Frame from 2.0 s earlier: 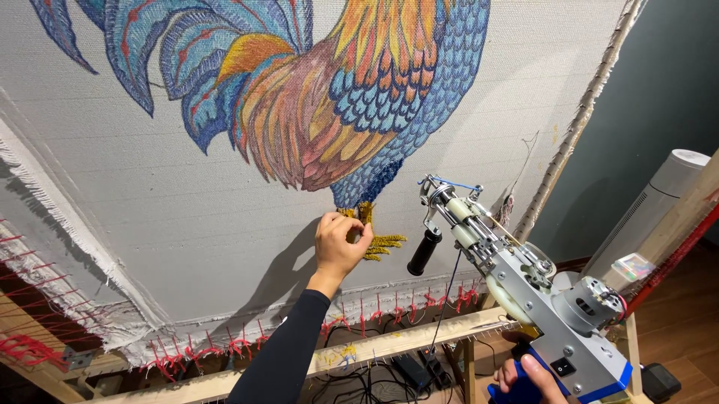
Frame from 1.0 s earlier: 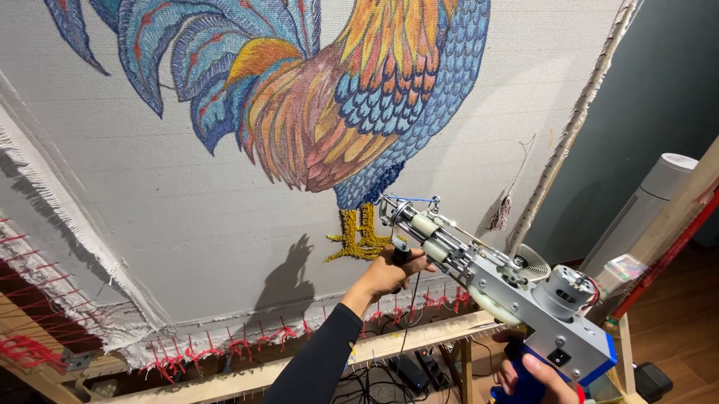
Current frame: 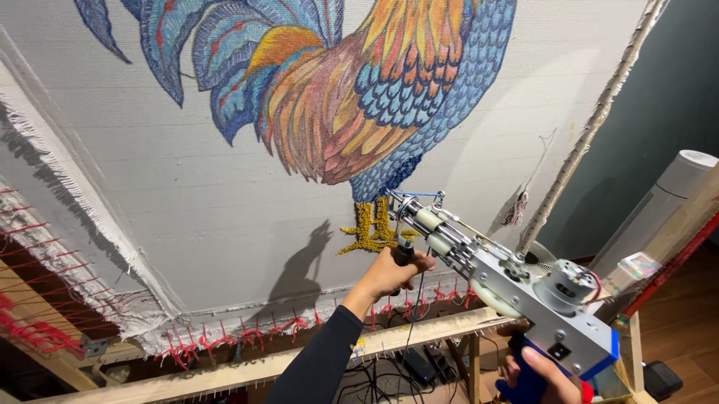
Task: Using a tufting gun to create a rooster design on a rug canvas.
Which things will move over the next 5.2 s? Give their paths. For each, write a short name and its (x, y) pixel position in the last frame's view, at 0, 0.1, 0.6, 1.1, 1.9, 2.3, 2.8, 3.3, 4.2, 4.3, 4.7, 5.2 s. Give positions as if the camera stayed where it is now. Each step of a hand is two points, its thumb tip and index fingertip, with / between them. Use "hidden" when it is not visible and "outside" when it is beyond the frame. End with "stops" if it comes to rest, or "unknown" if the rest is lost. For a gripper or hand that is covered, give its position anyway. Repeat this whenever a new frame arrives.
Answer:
silver and blue tufting gun: (508, 292) (501, 288) (472, 285) (467, 281) (428, 268) (423, 266) (422, 267) (433, 261) (431, 257) (426, 256) (423, 256) (420, 252)
left hand: (423, 263)/(430, 262) (419, 258)/(423, 256) (402, 261)/(403, 263) (399, 260)/(400, 267) (389, 240)/(388, 249) (386, 241)/(386, 249) (386, 245)/(386, 253) (387, 233)/(386, 240) (385, 229)/(386, 235) (385, 229)/(386, 238) (382, 226)/(384, 232) (382, 224)/(382, 233)
right hand: (531, 350)/(517, 327) (516, 344)/(504, 329) (478, 335)/(479, 332) (474, 329)/(477, 322) (423, 317)/(434, 301) (418, 314)/(430, 299) (418, 314)/(427, 297) (422, 314)/(427, 308) (414, 300)/(419, 304) (414, 301)/(419, 308) (416, 306)/(420, 299) (413, 302)/(421, 293)

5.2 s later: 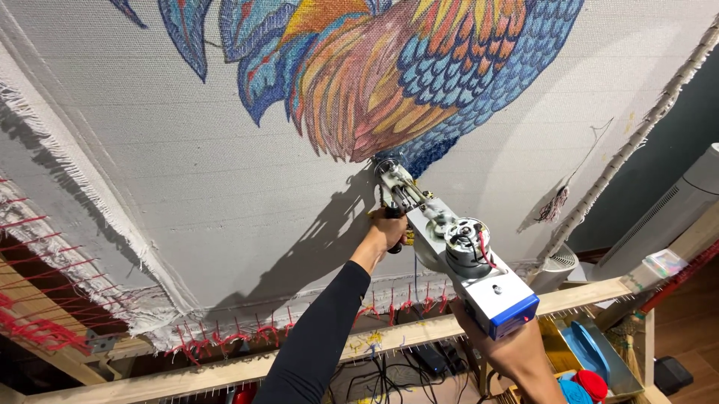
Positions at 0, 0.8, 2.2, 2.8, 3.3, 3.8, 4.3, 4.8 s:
silver and blue tufting gun: (454, 251) (459, 248) (527, 267) (569, 272) (584, 276) (577, 282) (567, 284) (554, 280)
left hand: (405, 216)/(406, 226) (409, 211)/(408, 222) (442, 245)/(448, 239) (463, 244)/(466, 234) (386, 182)/(373, 199) (425, 223)/(421, 209) (469, 259)/(468, 264) (458, 258)/(463, 250)
right hand: (457, 311)/(464, 300) (462, 307)/(469, 295) (535, 326)/(534, 323) (590, 341)/(550, 309) (603, 350)/(579, 307) (601, 358)/(562, 326) (594, 358)/(567, 333) (579, 354)/(557, 329)

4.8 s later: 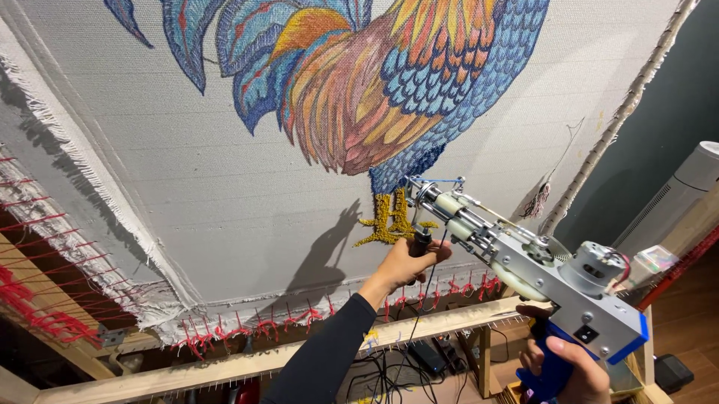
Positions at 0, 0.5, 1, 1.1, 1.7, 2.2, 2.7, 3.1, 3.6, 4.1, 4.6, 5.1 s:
silver and blue tufting gun: (530, 272) (498, 276) (492, 272) (491, 270) (500, 274) (492, 266) (458, 261) (450, 261) (467, 259) (520, 270) (511, 270) (505, 273)
left hand: (442, 254)/(447, 247) (430, 261)/(429, 258) (427, 257)/(427, 257) (426, 255)/(427, 256) (431, 258)/(430, 260) (427, 250)/(428, 253) (411, 234)/(411, 241) (407, 233)/(406, 245) (416, 235)/(417, 239) (427, 256)/(437, 256) (431, 258)/(433, 263) (421, 272)/(429, 275)
right hand: (554, 339)/(536, 319) (516, 333)/(514, 325) (509, 327)/(507, 321) (507, 325)/(506, 320) (520, 332)/(518, 322) (509, 321)/(507, 315) (468, 318)/(476, 304) (456, 316)/(469, 306) (476, 317)/(480, 314) (542, 332)/(531, 315) (536, 333)/(528, 314) (527, 330)/(516, 315)

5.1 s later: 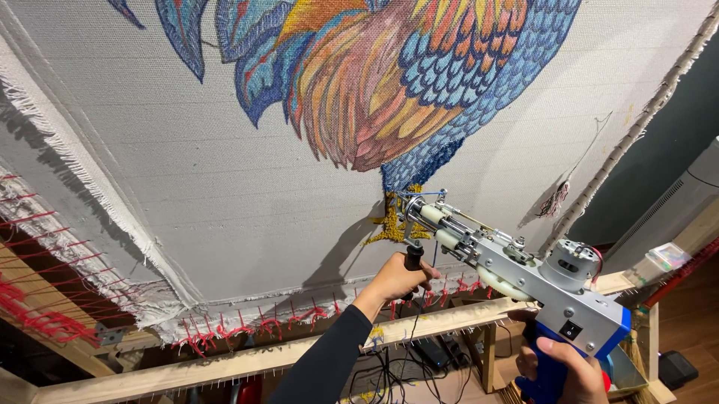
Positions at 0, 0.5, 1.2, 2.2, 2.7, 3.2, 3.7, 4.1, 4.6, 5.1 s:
silver and blue tufting gun: (519, 276) (513, 270) (475, 263) (518, 274) (531, 280) (523, 280) (523, 280) (521, 279) (553, 284) (557, 286)
left hand: (429, 272)/(436, 275) (433, 266)/(435, 267) (422, 236)/(422, 241) (446, 250)/(445, 258) (455, 265)/(448, 270) (448, 261)/(447, 265) (449, 260)/(448, 264) (450, 259)/(450, 264) (410, 221)/(397, 205) (392, 191)/(386, 188)
right hand: (544, 340)/(531, 322) (534, 332)/(533, 318) (476, 321)/(479, 308) (540, 340)/(536, 323) (558, 351)/(542, 323) (548, 347)/(536, 321) (546, 345)/(538, 325) (544, 344)/(538, 326) (583, 368)/(554, 334) (586, 368)/(561, 331)

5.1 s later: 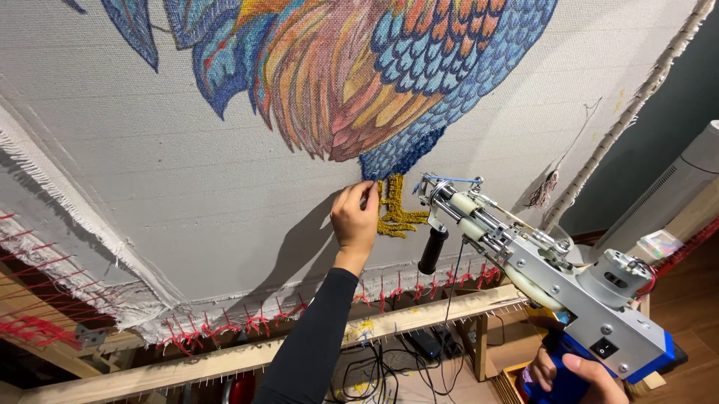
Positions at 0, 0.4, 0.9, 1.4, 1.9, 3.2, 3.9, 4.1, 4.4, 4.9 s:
silver and blue tufting gun: (544, 278) (547, 281) (534, 285) (514, 279) (510, 276) (463, 256) (494, 265) (524, 278) (541, 275) (550, 273)
left hand: (374, 187)/(369, 184) (366, 201)/(362, 201) (412, 235)/(400, 225) (438, 257)/(437, 261) (435, 258)/(432, 260) (407, 230)/(404, 229) (428, 241)/(420, 224) (443, 250)/(450, 256) (455, 248)/(456, 253) (379, 192)/(393, 194)
right hand: (573, 361)/(549, 324) (577, 365)/(553, 325) (564, 365)/(541, 336) (539, 346)/(516, 315) (535, 340)/(516, 314) (452, 315)/(446, 309) (498, 337)/(479, 314) (539, 358)/(521, 339) (556, 366)/(530, 336) (566, 364)/(536, 321)

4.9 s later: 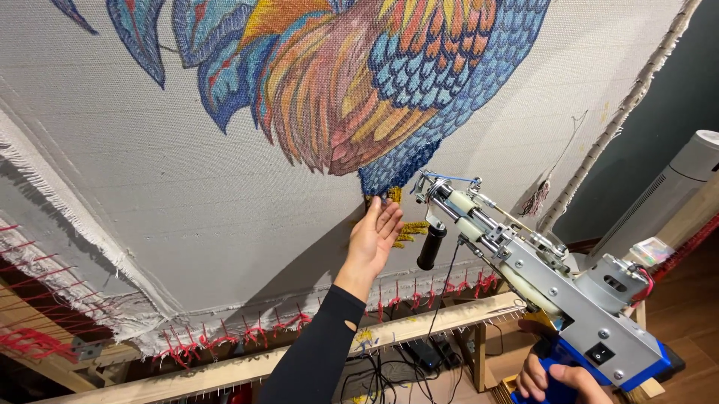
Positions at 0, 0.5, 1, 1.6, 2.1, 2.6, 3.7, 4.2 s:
silver and blue tufting gun: (544, 281) (525, 285) (504, 283) (503, 282) (501, 280) (500, 282) (445, 267) (450, 260)
left hand: (374, 201)/(388, 204) (403, 244)/(408, 236) (430, 259)/(430, 268) (427, 262)/(432, 264) (431, 262)/(424, 272) (431, 261)/(427, 270) (380, 239)/(378, 243) (383, 235)/(377, 244)
right hand: (561, 371)/(531, 329) (552, 371)/(523, 337) (529, 362)/(511, 330) (527, 358)/(514, 328) (527, 357)/(514, 331) (525, 361)/(514, 336) (424, 330)/(415, 313) (431, 323)/(424, 313)

